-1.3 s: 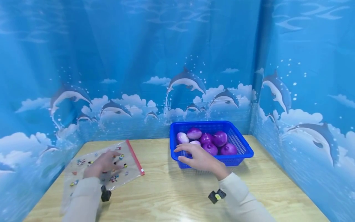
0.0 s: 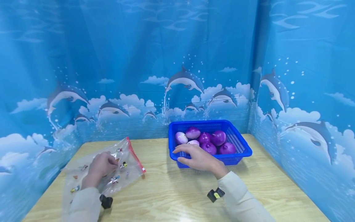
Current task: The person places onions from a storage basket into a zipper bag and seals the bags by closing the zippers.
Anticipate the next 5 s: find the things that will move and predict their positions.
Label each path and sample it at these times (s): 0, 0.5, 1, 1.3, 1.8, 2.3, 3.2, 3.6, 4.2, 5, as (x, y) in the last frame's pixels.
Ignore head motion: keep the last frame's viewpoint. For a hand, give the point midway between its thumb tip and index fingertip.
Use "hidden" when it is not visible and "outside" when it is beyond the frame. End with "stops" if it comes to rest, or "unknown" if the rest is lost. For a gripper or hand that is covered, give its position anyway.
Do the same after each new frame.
clear zipper bag with red zip and cartoon print: (105, 172) (113, 170) (122, 168) (127, 167) (135, 169) (137, 169) (142, 173) (142, 173) (139, 169) (139, 164)
left hand: (117, 167) (119, 166) (125, 162) (129, 160) (134, 163) (144, 153) (161, 155) (155, 160) (149, 145) (131, 138)
right hand: (175, 157) (173, 157) (169, 155) (168, 150) (166, 153) (165, 153) (164, 153) (165, 153) (163, 157) (163, 161)

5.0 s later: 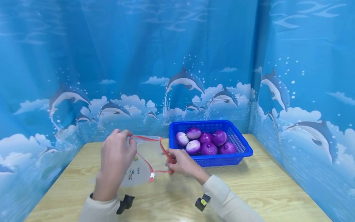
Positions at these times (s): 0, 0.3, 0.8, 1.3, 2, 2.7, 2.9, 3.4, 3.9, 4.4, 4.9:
clear zipper bag with red zip and cartoon print: (140, 163) (142, 166) (144, 169) (144, 165) (144, 159) (144, 166) (144, 167) (142, 167) (141, 170) (142, 172) (142, 173)
left hand: (131, 138) (136, 145) (143, 155) (146, 150) (142, 141) (143, 148) (145, 148) (141, 142) (135, 139) (138, 143) (145, 149)
right hand: (164, 161) (161, 159) (160, 157) (159, 163) (161, 171) (162, 164) (161, 163) (162, 154) (163, 161) stops

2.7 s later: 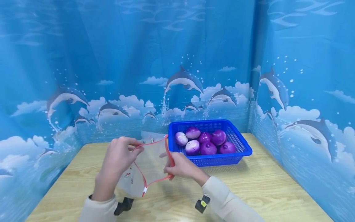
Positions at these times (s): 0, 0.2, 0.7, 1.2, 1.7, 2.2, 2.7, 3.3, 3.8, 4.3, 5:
clear zipper bag with red zip and cartoon print: (143, 166) (143, 168) (141, 168) (140, 171) (141, 173) (141, 174) (141, 174) (142, 175) stops
left hand: (142, 149) (143, 148) (140, 143) (134, 140) (136, 144) (144, 149) (144, 147) (144, 147) (144, 151) stops
right hand: (161, 164) (160, 164) (161, 154) (162, 161) (166, 160) (165, 161) (164, 159) (166, 159) (167, 158) stops

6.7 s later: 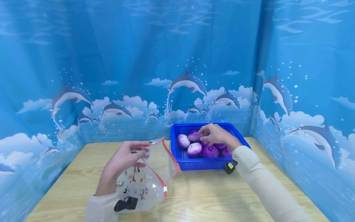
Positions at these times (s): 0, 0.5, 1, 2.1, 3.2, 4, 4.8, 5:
dark purple onion: (221, 142) (221, 142) (221, 142) (220, 141) (211, 134) (196, 135) (183, 140) (179, 142)
right hand: (199, 138) (208, 134) (215, 135) (217, 140) (207, 133) (192, 134) (179, 140) (176, 142)

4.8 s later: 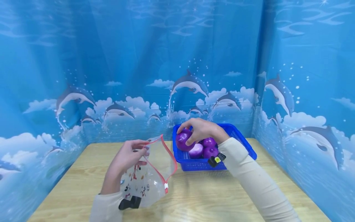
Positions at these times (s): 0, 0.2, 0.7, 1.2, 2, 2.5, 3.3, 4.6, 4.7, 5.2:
clear zipper bag with red zip and cartoon print: (146, 173) (147, 173) (146, 172) (145, 170) (145, 164) (144, 161) (144, 157) (144, 165) stops
dark purple onion: (185, 140) (182, 141) (173, 145) (168, 148) (145, 164) (144, 162) (142, 157) (142, 167) stops
left hand: (147, 147) (147, 146) (147, 145) (144, 142) (139, 138) (136, 135) (130, 130) (136, 139) stops
right hand: (181, 140) (178, 142) (169, 146) (163, 148) (174, 137) (174, 138) (194, 140) (195, 147) stops

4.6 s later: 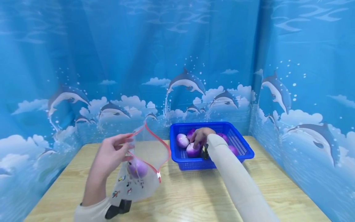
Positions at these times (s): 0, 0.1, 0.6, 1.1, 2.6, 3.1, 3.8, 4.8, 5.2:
pale white-purple onion: (194, 150) (194, 150) (192, 150) (192, 150) (187, 134) (180, 133) (171, 134) (161, 143) (160, 144)
right hand: (192, 146) (192, 146) (190, 147) (189, 149) (184, 133) (177, 132) (166, 134) (157, 143) (155, 145)

